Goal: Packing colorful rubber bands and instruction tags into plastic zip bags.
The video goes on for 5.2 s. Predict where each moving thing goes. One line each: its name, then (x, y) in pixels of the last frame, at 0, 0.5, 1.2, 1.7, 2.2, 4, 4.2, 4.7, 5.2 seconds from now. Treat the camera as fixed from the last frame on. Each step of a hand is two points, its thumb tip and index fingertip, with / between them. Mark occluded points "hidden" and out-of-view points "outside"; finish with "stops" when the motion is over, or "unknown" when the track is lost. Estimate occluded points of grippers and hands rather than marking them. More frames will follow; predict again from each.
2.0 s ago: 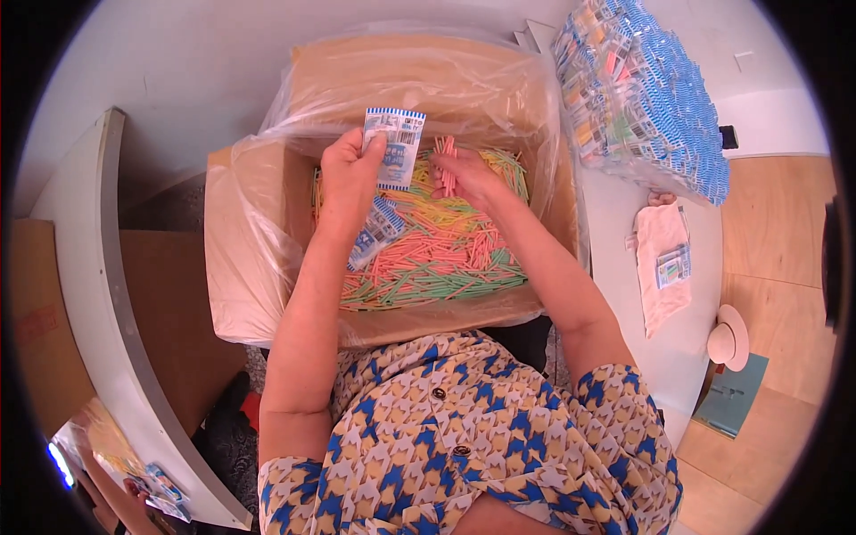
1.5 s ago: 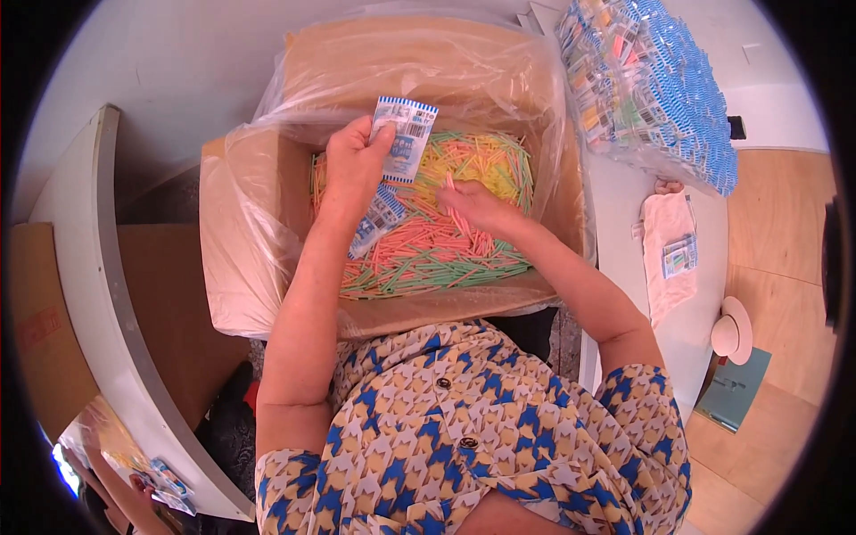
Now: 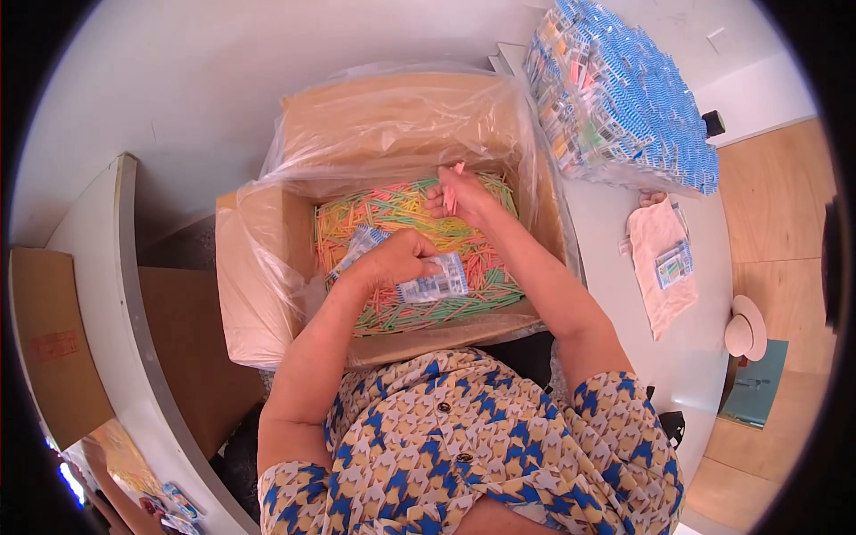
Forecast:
blue-striped zip bag: (432, 278) (451, 249) (455, 259) (451, 267) (457, 262) (452, 237) (585, 244) (674, 268) (671, 265)
bunch of pink rubber bands: (452, 190) (455, 197) (455, 220) (454, 235) (458, 249) hidden (578, 249) (671, 271) (668, 269)
left hand: (434, 274)/(436, 273) (447, 244)/(456, 236) (452, 252)/(456, 248) (451, 259)/(457, 256) (451, 260)/(459, 258) (438, 238)/(441, 236) (387, 237)/(386, 225) (361, 247)/(351, 223) (351, 247)/(341, 216)
right hand: (439, 169)/(437, 183) (435, 200)/(425, 177) (468, 207)/(454, 189) (444, 212)/(457, 221) (451, 211)/(466, 221) (469, 234)/(472, 224) (604, 245)/(605, 232) (686, 262)/(697, 252) (563, 246)/(560, 239)

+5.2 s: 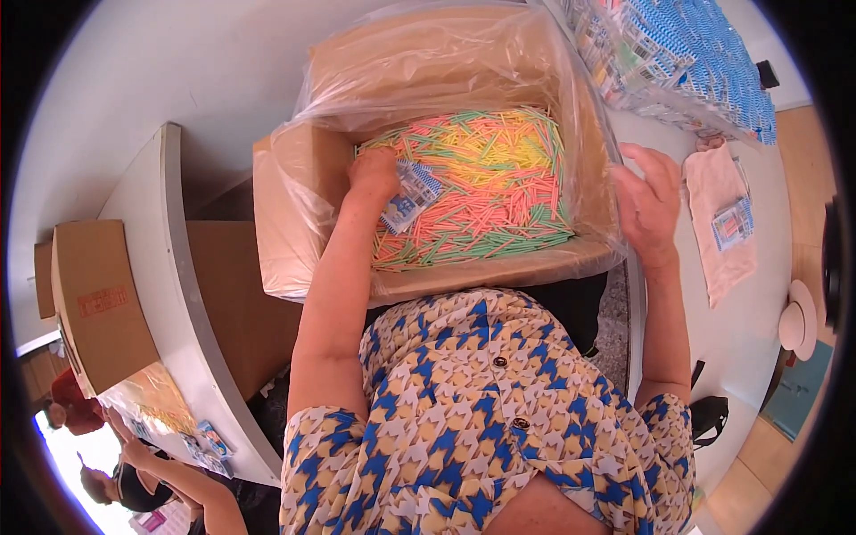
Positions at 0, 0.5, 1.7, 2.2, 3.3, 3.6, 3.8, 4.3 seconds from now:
blue-striped zip bag: (411, 194) (410, 196) (448, 136) (459, 143) (433, 117) stops
bunch of green rubber bands: hidden hidden hidden hidden (495, 131) (519, 216) (517, 202) (513, 163)
left hand: (399, 195)/(388, 165) (391, 189)/(391, 173) (452, 134)/(453, 128) (461, 145)/(461, 137) (437, 123)/(442, 111) stops
right hand: (625, 180)/(622, 169) (542, 178)/(534, 169) (511, 239)/(507, 211) (532, 255)/(527, 247) (476, 115)/(480, 123) (511, 218)/(517, 211) (533, 237)/(530, 228) (495, 158)/(497, 169)

